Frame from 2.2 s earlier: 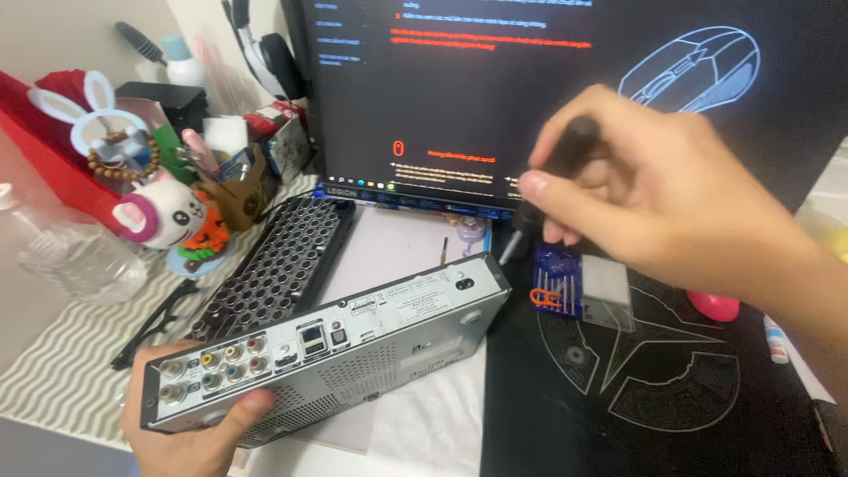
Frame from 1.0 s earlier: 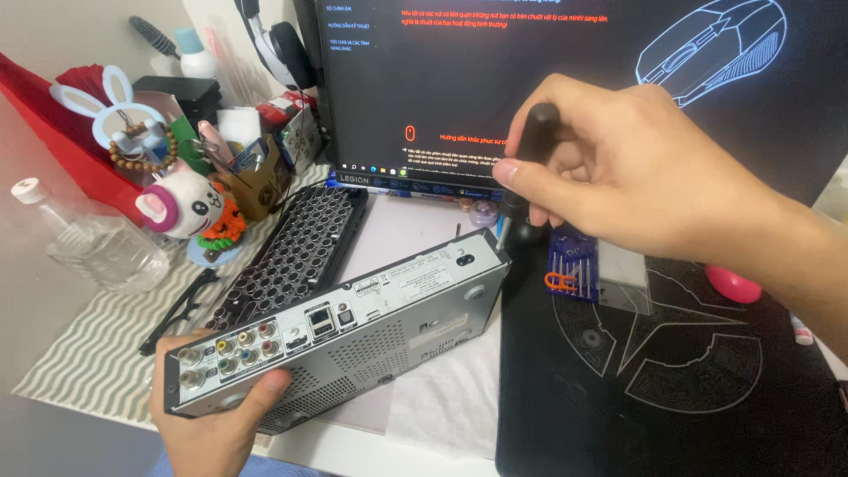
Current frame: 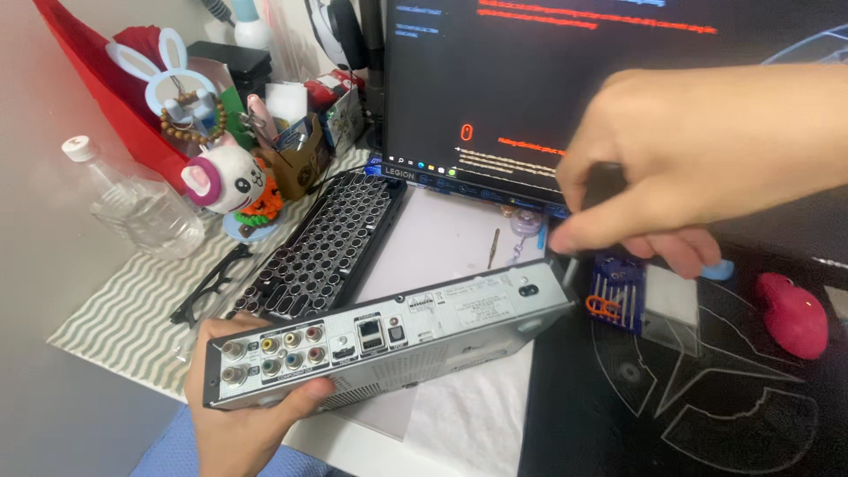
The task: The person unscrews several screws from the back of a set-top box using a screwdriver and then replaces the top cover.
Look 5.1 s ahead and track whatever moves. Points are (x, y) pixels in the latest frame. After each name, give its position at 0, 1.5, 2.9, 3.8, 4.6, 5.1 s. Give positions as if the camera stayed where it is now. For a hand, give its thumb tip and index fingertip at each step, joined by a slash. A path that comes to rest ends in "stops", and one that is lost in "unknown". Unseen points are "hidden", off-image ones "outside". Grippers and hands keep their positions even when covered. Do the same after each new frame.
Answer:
black and silver set-top box: (391, 338) (388, 331) (387, 323) (391, 324) (388, 321) (390, 317)
black-handled screwdriver: (591, 219) (597, 215) (599, 195) (598, 196) (592, 190) (589, 180)
left hand: (328, 381)/(267, 344) (326, 356)/(268, 320) (325, 350)/(266, 318) (328, 350)/(268, 320) (326, 343)/(263, 316) (328, 341)/(263, 314)
right hand: (557, 247)/(644, 253) (566, 226)/(629, 211) (602, 220)/(597, 223) (596, 225)/(586, 213) (570, 207)/(621, 185) (559, 214)/(576, 180)

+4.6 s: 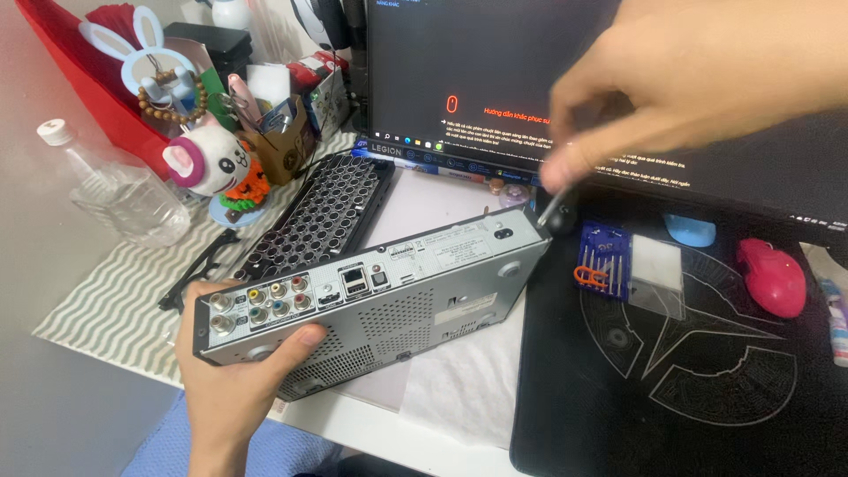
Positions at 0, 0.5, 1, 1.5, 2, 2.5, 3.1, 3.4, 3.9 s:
black-handled screwdriver: (575, 159) (571, 149) (565, 139) (575, 140) (581, 143) (565, 139) (587, 141) (611, 155) (626, 186)
right hand: (554, 177)/(603, 153) (543, 183)/(559, 151) (557, 188)/(541, 142) (582, 179)/(543, 146) (585, 190)/(558, 164) (578, 178)/(552, 143) (586, 165)/(567, 154) (624, 171)/(585, 152) (642, 197)/(612, 179)

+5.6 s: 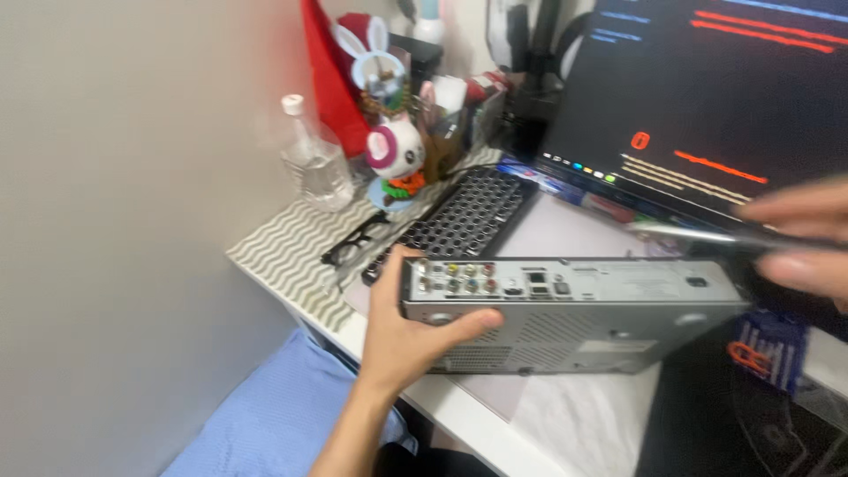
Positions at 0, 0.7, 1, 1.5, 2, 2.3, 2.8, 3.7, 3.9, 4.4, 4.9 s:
black and silver set-top box: (563, 313) (556, 303) (561, 303) (557, 304) (561, 301) (562, 298) (557, 298) stops
black-handled screwdriver: (749, 241) (414, 202) (412, 199) (393, 247) (401, 231) (405, 223) (395, 214) (415, 213) (405, 193) (400, 194) (396, 193)
left hand: (495, 314)/(434, 277) (492, 311)/(431, 276) (494, 310)/(431, 277) (492, 307)/(448, 256) (500, 301)/(454, 253) (496, 299)/(443, 237) (496, 300)/(447, 251) (494, 306)/(428, 274) (489, 304)/(443, 253) (489, 302)/(443, 252) (489, 300)/(444, 237)
right hand: (776, 270)/(745, 217) (401, 226)/(436, 238) (402, 223)/(438, 233) (387, 227)/(455, 215) (403, 251)/(442, 200) (434, 224)/(450, 201) (303, 215)/(432, 183) (371, 214)/(420, 188) (426, 198)/(401, 220) (414, 222)/(383, 217) (409, 227)/(385, 210)

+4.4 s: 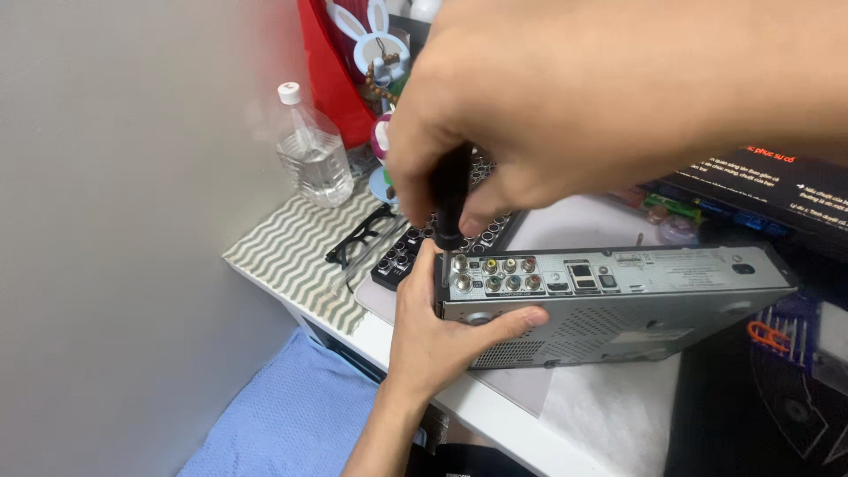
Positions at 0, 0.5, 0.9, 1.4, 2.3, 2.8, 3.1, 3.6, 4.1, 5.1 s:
black-handled screwdriver: (450, 201) (447, 200) (460, 208) (462, 194) (458, 185) (466, 177) (469, 231) (452, 179) (448, 203) (444, 205)
left hand: (538, 311)/(478, 256) (538, 310)/(478, 240) (538, 309)/(473, 265) (540, 307)/(480, 236) (540, 305)/(477, 230) (544, 305)/(464, 272) (545, 306)/(485, 246) (547, 304)/(486, 239) (544, 307)/(478, 260) (451, 256)/(469, 261)
right hand: (468, 233)/(431, 228) (463, 238)/(433, 220) (470, 231)/(461, 236) (444, 236)/(465, 232) (425, 247)/(501, 212) (432, 267)/(433, 201) (434, 227)/(519, 217) (418, 276)/(446, 198) (458, 242)/(440, 228) (478, 218)/(463, 216)

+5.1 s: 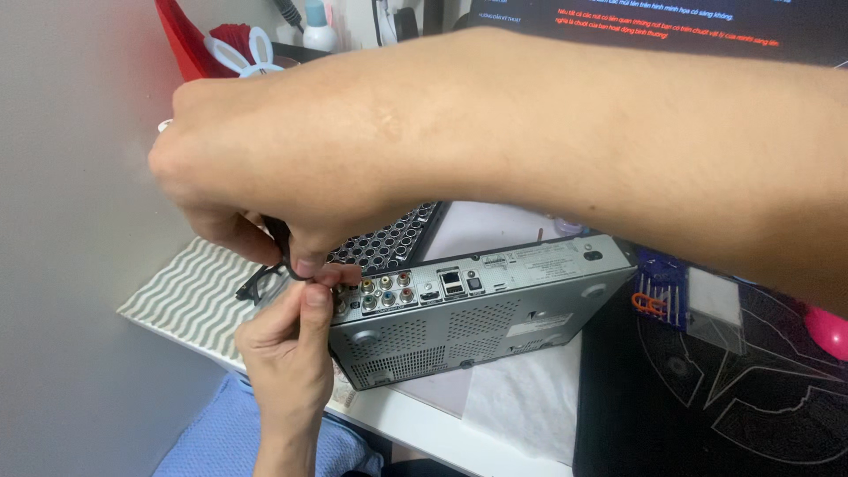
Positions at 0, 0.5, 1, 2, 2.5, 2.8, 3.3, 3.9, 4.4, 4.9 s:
black and silver set-top box: (474, 310) (473, 310) (475, 312) (476, 313) (471, 315) (463, 311) (472, 298) (522, 313) (495, 326) (534, 438)
black-handled screwdriver: (282, 238) (271, 230) (300, 257) (276, 229) (512, 173) (663, 240) (607, 243) (632, 250) (632, 270) (798, 345)
left hand: (318, 284)/(347, 285) (329, 285)/(309, 293) (325, 284)/(329, 281) (338, 290)/(328, 288) (322, 294)/(321, 284) (314, 283)/(311, 281) (566, 279)/(581, 285) (658, 298)/(670, 305) (494, 415)/(467, 270) outside
right hand: (322, 246)/(303, 247) (307, 258)/(288, 238) (217, 288)/(277, 214) (289, 248)/(242, 245) (538, 170)/(522, 144) (648, 286)/(629, 237) (582, 285)/(576, 256) (606, 296)/(610, 264) (598, 335)/(601, 275) (775, 352)/(750, 374)

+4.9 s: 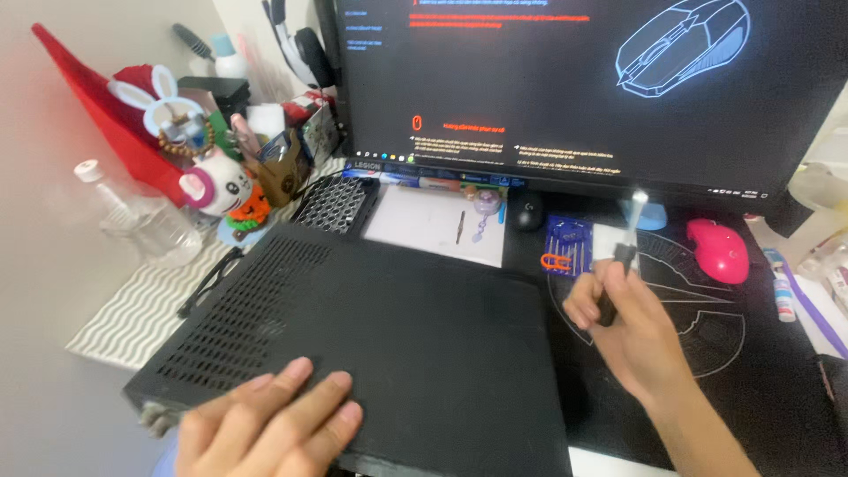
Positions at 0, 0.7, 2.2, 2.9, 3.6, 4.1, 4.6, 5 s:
black and silver set-top box: (371, 351) (416, 371) (549, 374) (545, 343) (551, 266) (559, 257) (565, 254) (570, 252)
black-handled screwdriver: (623, 258) (569, 369) (731, 430) (645, 464) outside (786, 41) (717, 53) (703, 58)
left hand: (328, 419)/(354, 394) (357, 322)/(364, 309) (426, 298)/(432, 308) (437, 364)/(385, 250) (520, 226)/(497, 182) (602, 200)/(554, 165) (604, 201)/(557, 168) (624, 199)/(596, 153)
right hand: (607, 268)/(595, 290) (521, 367)/(530, 409) (689, 435)/(676, 416) (647, 366)/(646, 371) outside (749, 65)/(761, 33) (697, 62)/(702, 38) (666, 69)/(695, 36)

